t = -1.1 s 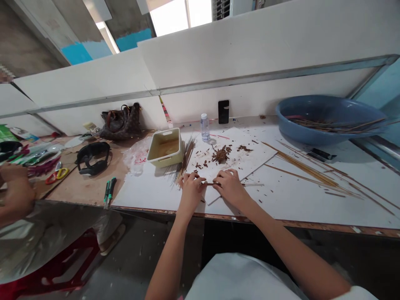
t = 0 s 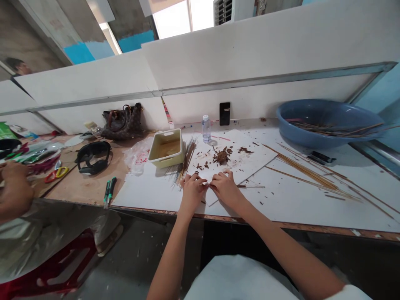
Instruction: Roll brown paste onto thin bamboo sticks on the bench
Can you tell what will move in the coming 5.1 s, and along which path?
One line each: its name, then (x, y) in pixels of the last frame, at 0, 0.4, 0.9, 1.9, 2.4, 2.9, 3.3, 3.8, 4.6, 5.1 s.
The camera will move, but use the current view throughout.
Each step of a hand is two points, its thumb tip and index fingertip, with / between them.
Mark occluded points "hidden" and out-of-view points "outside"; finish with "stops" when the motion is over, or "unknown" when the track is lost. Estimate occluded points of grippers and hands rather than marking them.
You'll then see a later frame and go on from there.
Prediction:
left hand: (205, 186)/(208, 184) (202, 186)/(204, 187) (202, 186)/(205, 188) (203, 187)/(206, 189) (206, 187)/(208, 181) (206, 189)/(210, 179) (222, 191)/(218, 175) (220, 190)/(216, 178) (220, 198)/(218, 184) (220, 187)/(217, 175)
right hand: (211, 185)/(210, 189) (211, 185)/(210, 189) (212, 187)/(210, 189) (214, 190)/(211, 183) (228, 190)/(225, 180) (233, 180)/(231, 183) (224, 187)/(222, 178) (218, 194)/(220, 178) (218, 204)/(221, 185) (216, 190)/(219, 176)

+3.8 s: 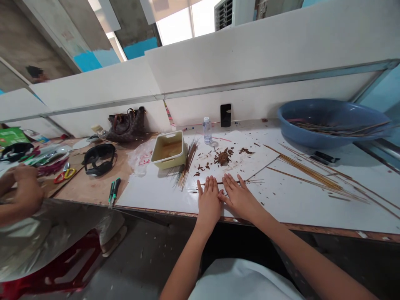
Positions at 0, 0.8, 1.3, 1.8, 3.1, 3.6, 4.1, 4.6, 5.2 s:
left hand: (221, 191)/(217, 178) (221, 198)/(219, 184) (220, 187)/(218, 176) (221, 194)/(219, 181) (222, 190)/(219, 179) (221, 193)/(221, 183) (212, 186)/(215, 183) (215, 185)/(218, 187) (212, 185)/(215, 187)
right hand: (219, 194)/(221, 178) (219, 204)/(222, 185) (217, 190)/(220, 176) (218, 198)/(221, 181) (217, 193)/(221, 179) (218, 198)/(221, 183) (223, 186)/(219, 185) (220, 184)/(218, 189) (218, 184)/(218, 189)

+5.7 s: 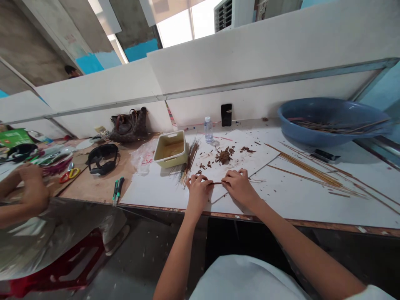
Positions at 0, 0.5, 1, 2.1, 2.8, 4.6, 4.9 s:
paste-coated bamboo stick: (223, 182) (222, 183) (222, 183) (227, 183) (233, 182) (244, 166) (246, 167)
left hand: (212, 185)/(214, 183) (208, 184)/(211, 186) (211, 184)/(213, 185) (214, 184)/(216, 182) (217, 183)/(220, 185) (214, 196)/(209, 175) (215, 179)/(212, 168)
right hand: (223, 180)/(221, 185) (218, 183)/(218, 189) (215, 183)/(215, 188) (231, 181)/(229, 185) (239, 179)/(237, 184) (270, 163)/(269, 167) unknown

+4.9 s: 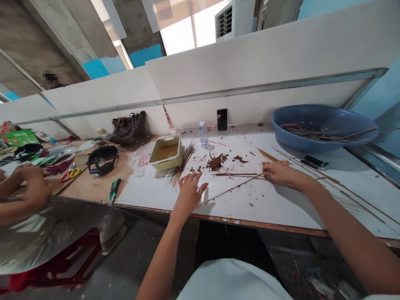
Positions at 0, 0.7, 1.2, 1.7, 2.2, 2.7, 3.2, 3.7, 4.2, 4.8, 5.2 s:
paste-coated bamboo stick: (239, 171) (242, 173) (243, 173) (241, 173) (239, 173) (242, 171) (246, 180) (238, 188) (237, 189) stops
lump of brown paste: (215, 163) (198, 173) (217, 180) (210, 178) (207, 193) (201, 174) (198, 177) stops
long thin grayish stick: (239, 183) (238, 187) (238, 187) (238, 187) (238, 187) (238, 187) (237, 194) (230, 196) stops
left hand: (205, 183)/(204, 172) (201, 173)/(198, 171) (218, 185)/(214, 182) (210, 184)/(207, 182) (208, 193)/(205, 191) (206, 178)/(203, 169) (203, 188)/(204, 182) (212, 197)/(216, 187) (225, 199)/(221, 185) (224, 191)/(226, 193) (224, 190)/(226, 192)

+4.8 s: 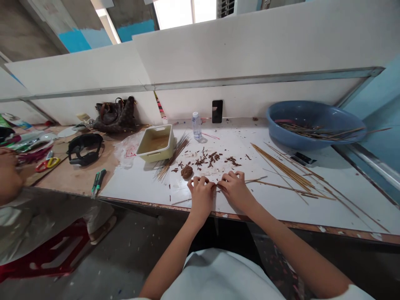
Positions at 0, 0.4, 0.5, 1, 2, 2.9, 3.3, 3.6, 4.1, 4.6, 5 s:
left hand: (214, 185)/(216, 187) (213, 185)/(216, 186) (211, 185)/(213, 185) (207, 185)/(210, 187) (204, 187)/(206, 184) (216, 198)/(214, 183) (216, 198)/(214, 181) (215, 191)/(212, 175) stops
right hand: (219, 185)/(219, 188) (219, 184)/(218, 188) (220, 183)/(217, 185) (217, 184)/(216, 187) (217, 188)/(215, 185) (218, 198)/(220, 182) (217, 197)/(220, 180) (216, 191)/(220, 176) stops

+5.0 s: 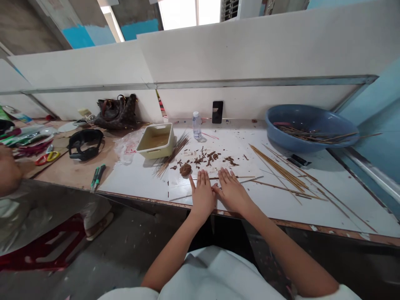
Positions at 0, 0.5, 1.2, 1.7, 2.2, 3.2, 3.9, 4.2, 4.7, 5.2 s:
left hand: (212, 187)/(208, 174) (212, 190)/(209, 176) (215, 194)/(214, 179) (215, 190)/(212, 177) (215, 192)/(213, 178) (214, 190)/(211, 177) (222, 195)/(219, 181) (224, 191)/(221, 177) (224, 189)/(219, 176) (195, 184)/(197, 174)
right hand: (213, 189)/(219, 174) (214, 190)/(219, 175) (208, 194)/(213, 179) (208, 192)/(213, 178) (209, 192)/(213, 179) (208, 193)/(213, 179) (227, 198)/(227, 179) (221, 194)/(224, 177) (221, 193)/(224, 177) (222, 197)/(225, 180)

